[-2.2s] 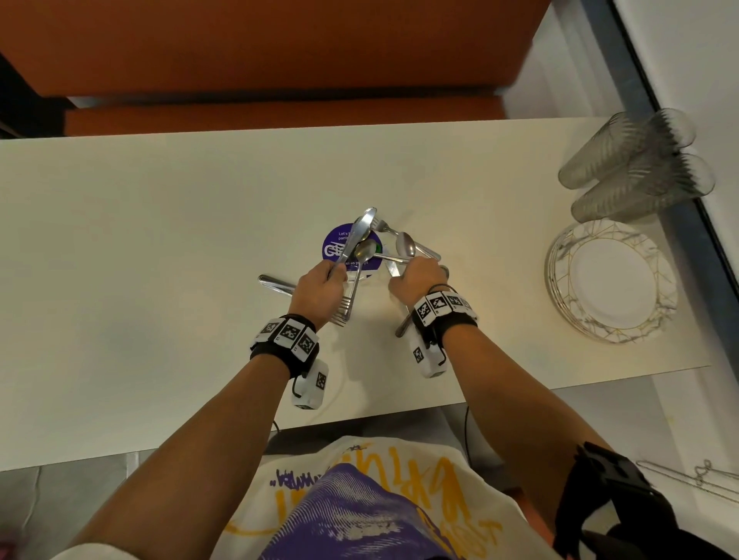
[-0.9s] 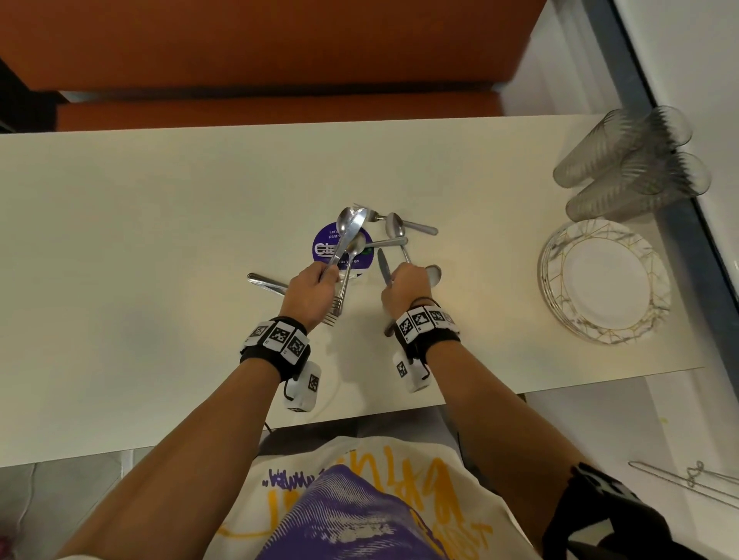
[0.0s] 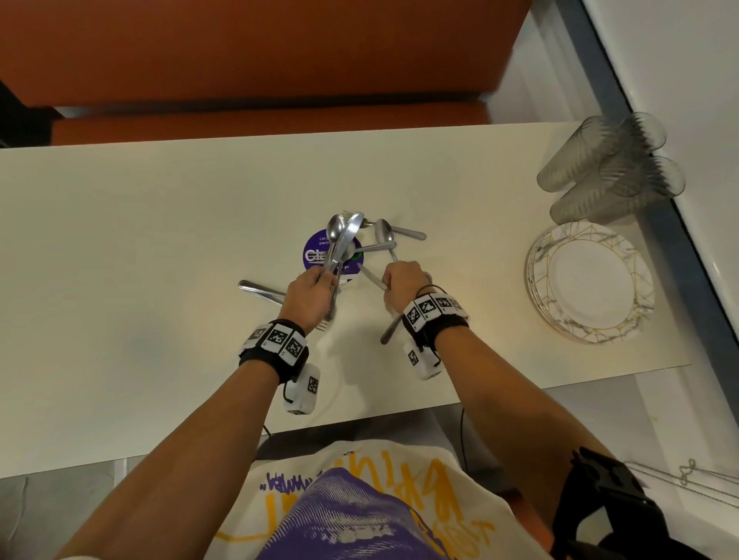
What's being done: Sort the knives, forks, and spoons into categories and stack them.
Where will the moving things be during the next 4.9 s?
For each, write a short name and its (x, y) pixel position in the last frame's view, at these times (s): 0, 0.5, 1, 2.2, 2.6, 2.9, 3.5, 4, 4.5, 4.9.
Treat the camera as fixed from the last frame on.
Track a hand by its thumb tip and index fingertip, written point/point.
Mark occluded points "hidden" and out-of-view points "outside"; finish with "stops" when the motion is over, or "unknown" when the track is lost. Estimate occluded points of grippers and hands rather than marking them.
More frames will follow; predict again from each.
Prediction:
bunch of table knives: (344, 240) (349, 208) (374, 218) (287, 223) (322, 218) (331, 224) (332, 228) (335, 228) (334, 229) (326, 230)
table knife: (381, 284) (398, 229) (376, 219) hidden hidden hidden hidden hidden hidden hidden
metal spoon: (330, 248) hidden hidden (326, 270) (338, 268) (340, 268) (340, 268) (340, 268) (340, 268) (359, 263)
left hand: (327, 271)/(337, 285) (333, 244)/(348, 257) (355, 250)/(368, 261) (281, 240)/(284, 257) (309, 228)/(307, 234) (321, 229)/(325, 231) (318, 227)/(317, 225) (316, 225)/(316, 224) (312, 236)/(314, 221) (345, 257)/(349, 250)
right hand: (387, 293)/(385, 289) (401, 223)/(403, 221) (375, 231)/(377, 233) (339, 240)/(333, 229) (372, 249)/(367, 245) (355, 223)/(342, 191) (353, 232)/(350, 221) (354, 234)/(355, 223) (363, 230)/(358, 216) (384, 267)/(371, 254)

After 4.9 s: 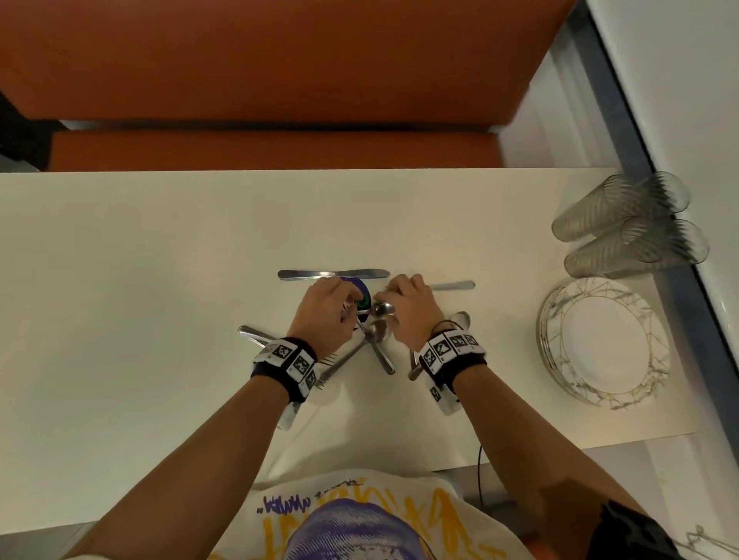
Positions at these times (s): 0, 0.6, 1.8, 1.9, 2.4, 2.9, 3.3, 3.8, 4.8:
metal spoon: (365, 311) (370, 291) (314, 308) (323, 311) (347, 312) (374, 311) (392, 312) (405, 308) (379, 309)
metal spoon: (352, 351) (352, 351) (385, 354) (372, 346) (346, 337) hidden hidden hidden hidden
metal spoon: hidden (423, 346) (423, 346) (423, 346) (423, 346) (423, 346) (423, 346) (423, 346) (418, 329)
metal spoon: (440, 341) (440, 341) (440, 341) (440, 341) (440, 341) (440, 341) (444, 358) (442, 337) hidden
left hand: (351, 309)/(357, 302) (376, 292)/(380, 283) (308, 329)/(324, 330) (320, 330)/(335, 331) (343, 324)/(359, 328) (360, 328)/(373, 342) (384, 325)/(398, 331) (404, 323)/(417, 328) (369, 321)/(382, 333)
right hand: (391, 319)/(378, 303) (395, 276)/(390, 274) (392, 318)/(393, 307) (386, 312)/(382, 300) (368, 296)/(378, 285) (410, 289)/(415, 286) (448, 327)/(469, 316) (439, 300)/(440, 289) (420, 290)/(422, 293)

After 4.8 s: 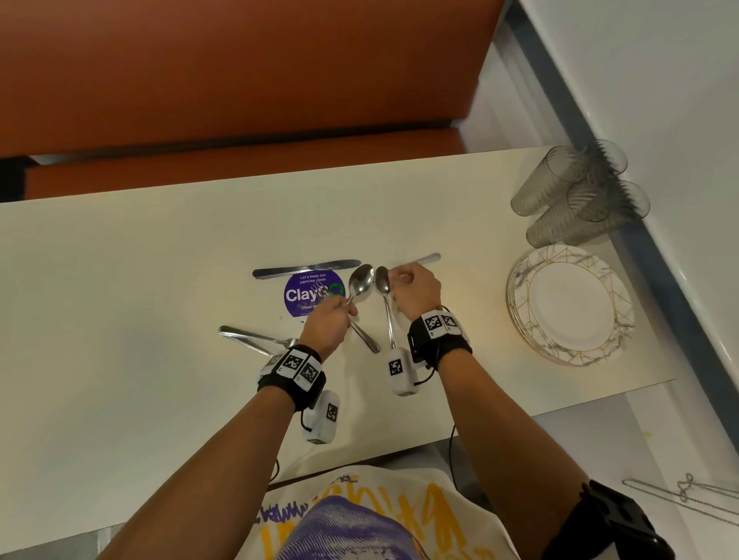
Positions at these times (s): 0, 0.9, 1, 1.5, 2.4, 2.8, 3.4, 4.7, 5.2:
metal spoon: (352, 294) (342, 289) (343, 289) (341, 293) (283, 288) (304, 283) (320, 286) (310, 288) (310, 288)
metal spoon: (387, 305) (366, 294) (362, 297) (345, 291) hidden hidden hidden hidden hidden
metal fork: (410, 263) (410, 263) (410, 263) (410, 263) (410, 263) (410, 263) (410, 263) (384, 258) (342, 299)
metal fork: (359, 328) (359, 328) (359, 328) (359, 328) (330, 288) (376, 336) (393, 349) stops
left hand: (342, 305)/(356, 315) (336, 302)/(348, 310) (336, 300)/(348, 310) (334, 303)/(346, 312) (274, 295)/(277, 312) (297, 285)/(291, 302) (301, 290)/(302, 286) (347, 283)/(348, 273) (337, 318)/(350, 319)
right hand: (387, 270)/(390, 273) (371, 288)/(370, 293) (368, 287)/(367, 294) (368, 266)/(373, 268) (321, 295)/(327, 286) (372, 307)/(374, 304) (344, 278)/(343, 276) (375, 256)/(385, 252) (404, 298)/(405, 291)

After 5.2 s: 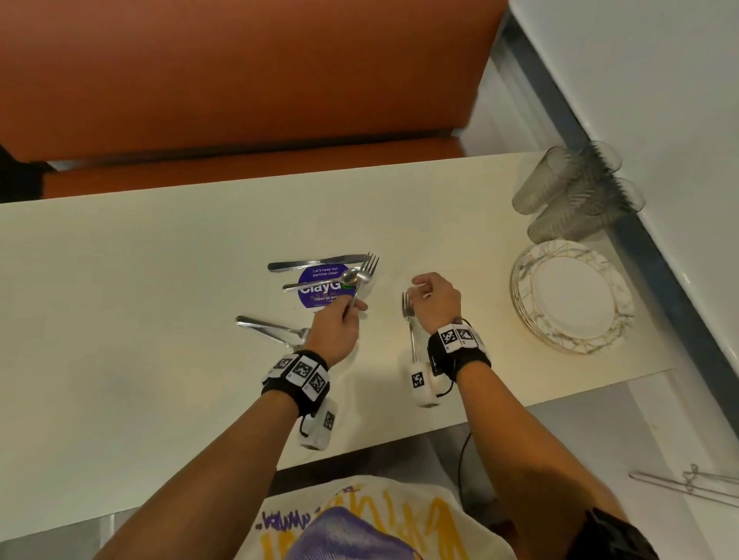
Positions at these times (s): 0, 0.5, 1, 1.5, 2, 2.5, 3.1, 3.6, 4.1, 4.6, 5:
metal fork: (357, 288) (352, 304) (395, 293) (385, 291) (308, 306) (236, 316) (257, 276) (274, 299) (276, 302) (270, 301) (251, 299)
metal fork: (411, 331) (412, 338) (404, 288) hidden hidden hidden hidden hidden hidden hidden hidden
metal fork: (281, 327) (281, 327) (281, 327) (281, 327) (281, 327) (282, 331) (285, 299) (285, 295) hidden hidden hidden
left hand: (351, 306)/(364, 308) (340, 326)/(354, 330) (381, 311)/(397, 313) (371, 309)/(385, 320) (300, 320)/(316, 334) (236, 329)/(248, 340) (255, 290)/(266, 304) (275, 308)/(289, 324) (275, 316)/(287, 330) (265, 315)/(276, 334) (243, 313)/(256, 323)
right hand: (414, 288)/(415, 282) (404, 314)/(407, 307) (395, 286)/(402, 280) (383, 279)/(394, 262) (319, 288)/(325, 282) (306, 332)/(327, 331) (317, 274)/(322, 270) (300, 283)/(311, 253) (301, 281)/(303, 268) (300, 282)/(310, 281) (308, 357)/(322, 343)

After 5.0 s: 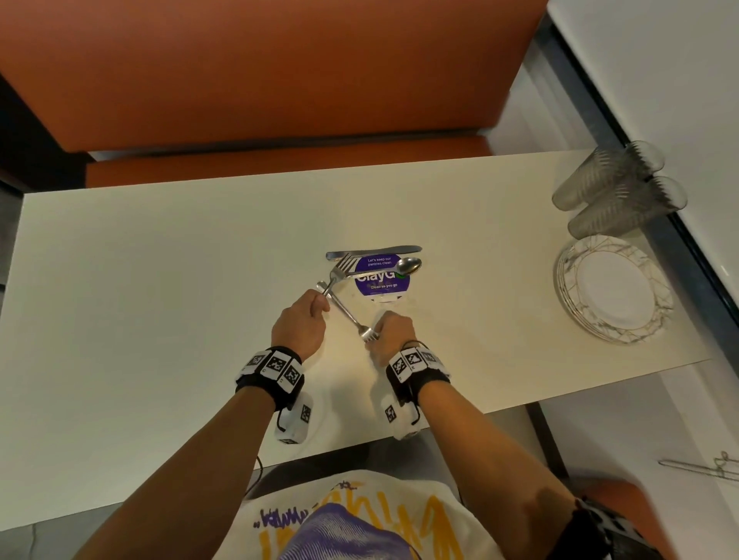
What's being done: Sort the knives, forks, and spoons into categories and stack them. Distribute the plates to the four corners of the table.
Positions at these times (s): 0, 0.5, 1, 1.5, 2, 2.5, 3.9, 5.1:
metal fork: (331, 283) (361, 284) (374, 283) (376, 286) (378, 289) (393, 284) (413, 278) (413, 278)
metal fork: (349, 314) (369, 293) (374, 284) hidden hidden hidden hidden hidden
marble-patterned plate: (615, 289) (615, 289) (615, 289) (615, 289) (615, 289) (615, 289) (615, 289) (586, 294)
stack of marble-patterned plates: (613, 291) (613, 291) (613, 291) (613, 291) (613, 291) (613, 291) (613, 291) (592, 294)
left hand: (314, 298)/(325, 308) (344, 294)/(353, 307) (353, 293)/(363, 311) (359, 301)/(371, 305) (363, 302)/(367, 290) (364, 291)/(367, 284) (460, 265)/(467, 265) (556, 277)/(538, 268)
right hand: (369, 341)/(379, 329) (388, 274)/(388, 274) (389, 266)/(399, 243) (388, 267)/(393, 258) (398, 264)/(398, 264) (424, 282)/(420, 282) (513, 286)/(505, 281) (627, 279)/(641, 288)

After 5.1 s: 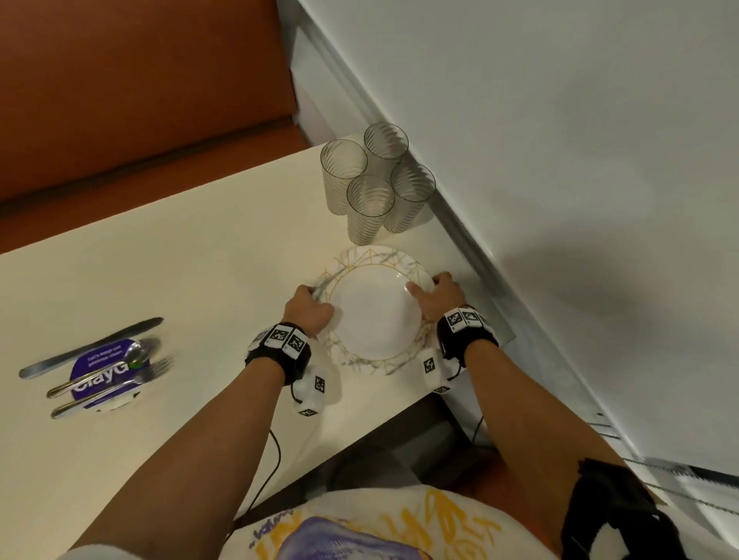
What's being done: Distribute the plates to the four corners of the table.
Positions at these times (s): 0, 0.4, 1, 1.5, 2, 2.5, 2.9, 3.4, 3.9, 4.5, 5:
marble-patterned plate: (374, 309) (243, 329) (103, 362) (214, 250) (225, 248) (221, 240) (209, 239) stops
marble-patterned plate: hidden hidden hidden (28, 377) outside (8, 353) (57, 351) (211, 332) (281, 388) (271, 414) (248, 433)
stack of marble-patterned plates: (374, 312) (240, 333) (85, 379) (40, 380) outside (17, 357) (73, 355) (72, 396) (19, 460) (30, 472) outside
left hand: (330, 306)/(317, 296) (153, 318)/(173, 318) outside outside outside outside outside outside outside outside outside
right hand: (407, 284)/(433, 283) (283, 298)/(312, 297) (126, 336)/(176, 302) (260, 249)/(271, 243) (264, 254)/(284, 251) (257, 243)/(285, 239) (105, 301)/(144, 267) (265, 305)/(280, 285) (335, 403)/(355, 390) (324, 419)/(332, 402) (49, 404)/(84, 377)

